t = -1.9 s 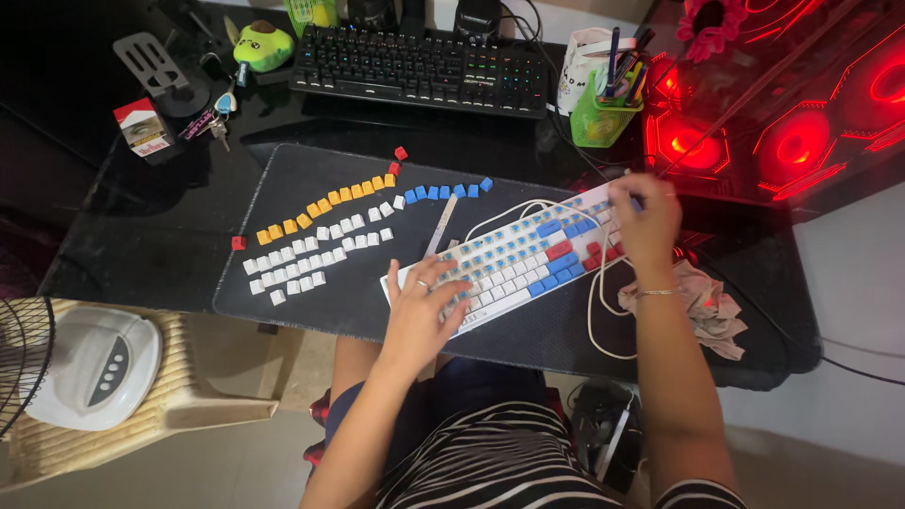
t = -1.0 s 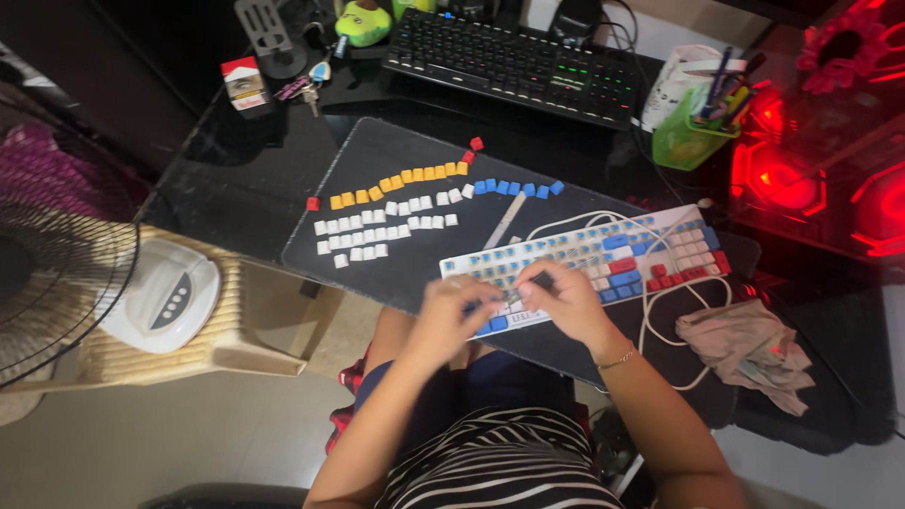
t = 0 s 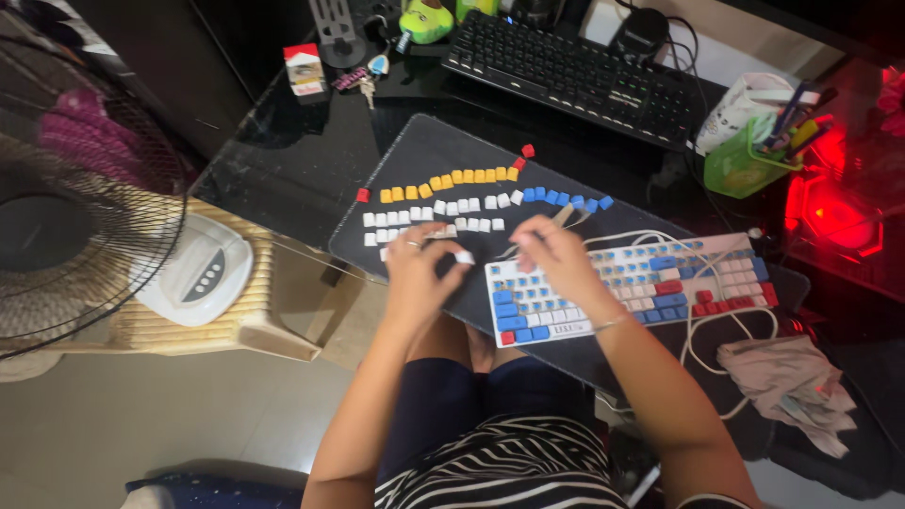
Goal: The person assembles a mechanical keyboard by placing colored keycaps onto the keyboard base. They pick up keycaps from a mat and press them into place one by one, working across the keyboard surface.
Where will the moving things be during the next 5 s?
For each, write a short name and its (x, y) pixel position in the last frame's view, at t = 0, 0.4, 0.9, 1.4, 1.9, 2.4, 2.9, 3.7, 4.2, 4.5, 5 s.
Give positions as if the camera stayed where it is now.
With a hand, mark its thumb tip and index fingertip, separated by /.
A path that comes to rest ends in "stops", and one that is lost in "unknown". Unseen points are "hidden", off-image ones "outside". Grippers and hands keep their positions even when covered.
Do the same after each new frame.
wire keycap puller: (537, 238) (640, 272) (599, 280) (609, 282) (590, 276) (610, 280) (606, 285) (596, 320) (561, 248) (486, 245) (441, 225)
white keycap: (464, 257) (565, 302) (563, 303) hidden hidden hidden hidden hidden hidden hidden hidden
left hand: (462, 271)/(456, 254) (566, 313)/(566, 296) (564, 313)/(562, 294) (561, 313)/(561, 300) (559, 311)/(558, 300) (560, 310)/(560, 300) (563, 312)/(563, 304) (552, 328)/(561, 306) (465, 283)/(468, 269) (415, 265)/(414, 240) (419, 262)/(414, 245)
right hand: (521, 238)/(515, 241) (628, 267)/(621, 272) (582, 276)/(585, 278) (587, 278)/(595, 283) (570, 273)/(578, 278) (589, 276)/(593, 280) (587, 280)/(591, 284) (583, 318)/(570, 309) (547, 256)/(544, 260) (464, 251)/(466, 254) (432, 213)/(435, 219)

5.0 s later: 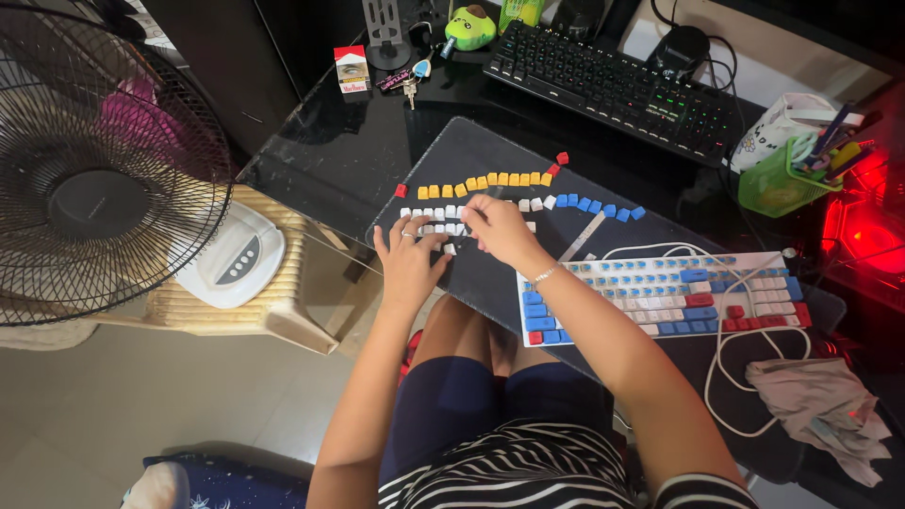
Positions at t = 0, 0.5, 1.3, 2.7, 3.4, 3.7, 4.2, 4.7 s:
wire keycap puller: (471, 226) (459, 208) (454, 231) (600, 299) (598, 311) (596, 313) stops
left hand: (446, 261)/(443, 244) (446, 262)/(439, 249) (442, 264)/(440, 250) (550, 309)/(561, 302) (556, 326)/(569, 319) (556, 325)/(570, 320) (556, 328)/(563, 322) (551, 335)/(573, 322)
right hand: (463, 213)/(465, 220) (446, 208)/(453, 220) (441, 233)/(451, 235) (582, 305)/(590, 301) (580, 319)/(590, 308) (579, 321)/(590, 309) (577, 323)/(587, 314) (583, 314)/(590, 312)

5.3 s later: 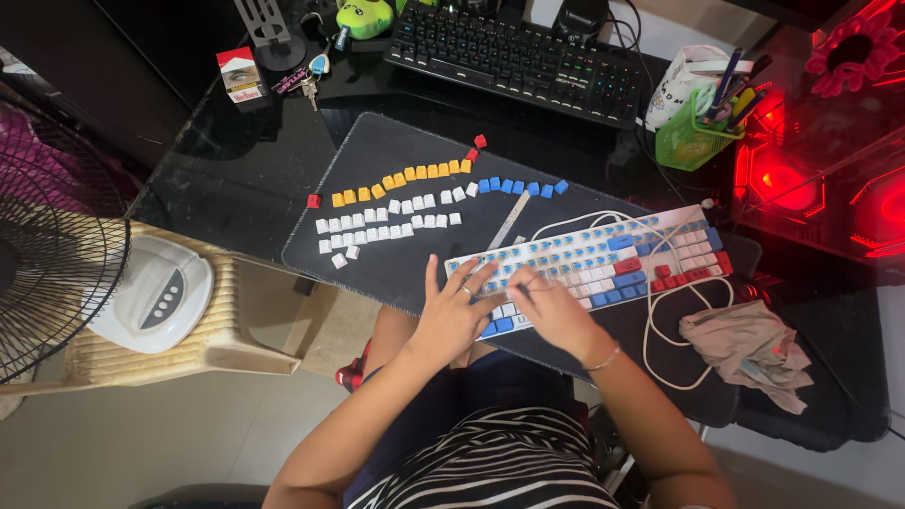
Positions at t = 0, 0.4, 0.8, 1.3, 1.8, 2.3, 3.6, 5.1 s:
wire keycap puller: (522, 288) (526, 273) (427, 232) (404, 225) (375, 228) (378, 235) (514, 279) (511, 292)
white keycap: (352, 252) (352, 252) (352, 252) (362, 249) (373, 258) (375, 262) hidden hidden
left hand: (486, 313)/(500, 298) (443, 304)/(448, 295) (333, 265)/(338, 254) (363, 258)/(358, 248) (376, 271)/(356, 254) (375, 271)/(369, 258) (500, 303)/(494, 294) (483, 314)/(491, 303)
right hand: (511, 288)/(515, 284) (507, 273)/(512, 271) (408, 238)/(413, 234) (385, 234)/(392, 231) (361, 234)/(372, 231) (366, 243)/(378, 238) (499, 286)/(509, 281) (494, 303)/(504, 292)

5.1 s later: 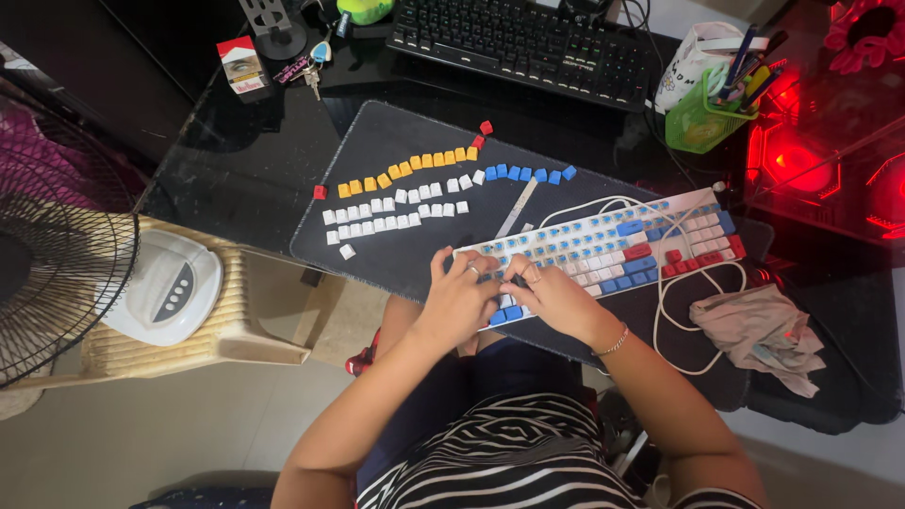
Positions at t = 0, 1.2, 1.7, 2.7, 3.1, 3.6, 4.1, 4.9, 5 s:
wire keycap puller: (519, 280) (465, 241) (426, 234) (522, 254) (507, 249) (506, 272) (507, 283) (482, 217) (475, 215)
left hand: (491, 302)/(499, 291) (369, 261)/(369, 245) (349, 256)/(344, 249) (489, 296)/(490, 288) (489, 295)/(486, 284) (474, 304)/(485, 287) (483, 304)/(486, 292) (335, 242)/(327, 226) (334, 240)/(325, 220)
right hand: (502, 291)/(512, 279) (449, 243)/(454, 240) (411, 239)/(419, 241) (506, 255)/(511, 258) (492, 254)/(497, 260) (490, 274)/(497, 272) (494, 282)/(500, 277) (469, 220)/(466, 230) (459, 218)/(457, 228)

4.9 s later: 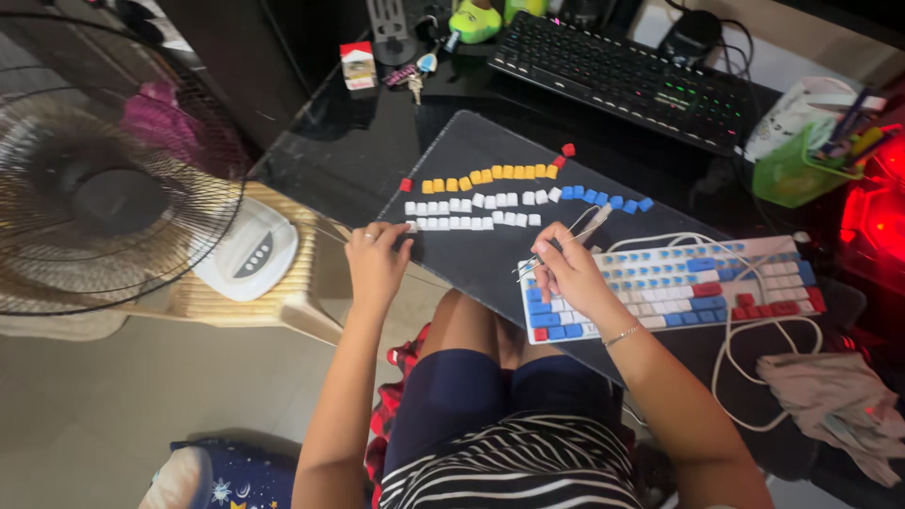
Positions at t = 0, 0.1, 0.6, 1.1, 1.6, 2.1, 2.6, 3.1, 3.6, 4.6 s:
wire keycap puller: (556, 243) (549, 241) (561, 248) (606, 269) (579, 266) (563, 268) (558, 289) (571, 268) (552, 259) (607, 275)
white keycap: (410, 226) (411, 229) (436, 246) (544, 303) (546, 304) hidden hidden hidden hidden hidden
white keycap: (423, 223) (423, 223) (423, 223) (423, 223) (423, 223) (423, 223) (423, 223) (423, 223) (419, 231) (569, 305)
left hand: (411, 245)/(407, 230) (409, 243)/(405, 224) (436, 257)/(429, 246) (545, 315)/(546, 301) (541, 315)/(545, 299) (531, 320)/(546, 308) (528, 321)/(543, 305) (465, 267)/(471, 253) (420, 239)/(417, 227) (563, 306)/(559, 296)
right hand: (542, 244)/(537, 254) (533, 241)/(528, 250) (549, 247)/(543, 257) (591, 266)/(589, 276) (564, 264)/(563, 272) (551, 266)/(554, 277) (548, 285)/(556, 282) (556, 267)/(559, 273) (537, 257)/(540, 265) (592, 271)/(594, 277)

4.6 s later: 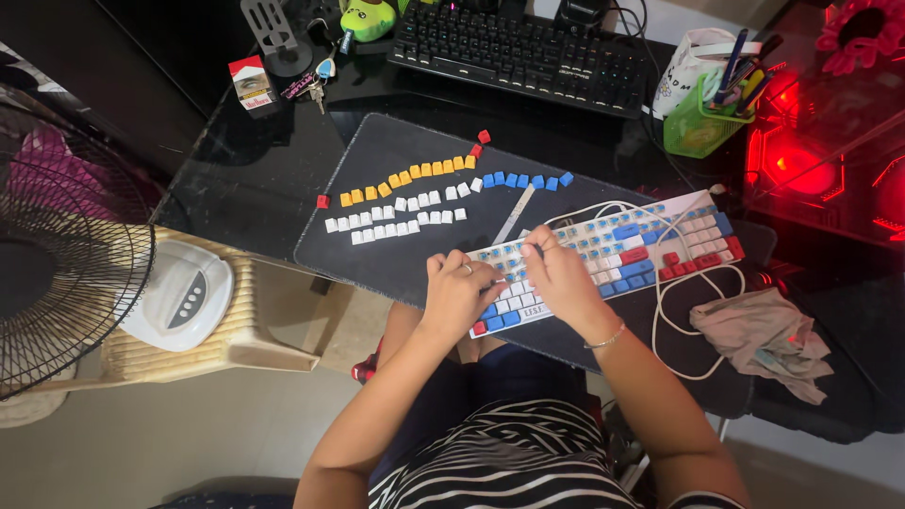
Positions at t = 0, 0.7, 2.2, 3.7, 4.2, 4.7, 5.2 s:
wire keycap puller: (539, 249) (510, 250) (529, 268) (514, 273) (532, 247) (471, 247) (523, 243)
white keycap: (356, 238) (356, 238) (356, 238) (356, 238) (356, 238) (359, 234) (477, 273)
left hand: (503, 287)/(497, 278) (485, 296)/(495, 284) (496, 296)/(498, 285) (493, 306)/(497, 287) (440, 272)/(446, 259) (360, 243)/(355, 228) (477, 281)/(473, 267)
right hand: (523, 248)/(527, 253) (495, 250)/(500, 256) (515, 267)/(518, 269) (503, 272)/(509, 268) (516, 245)/(518, 249) (457, 246)/(459, 251) (508, 240)/(512, 246)

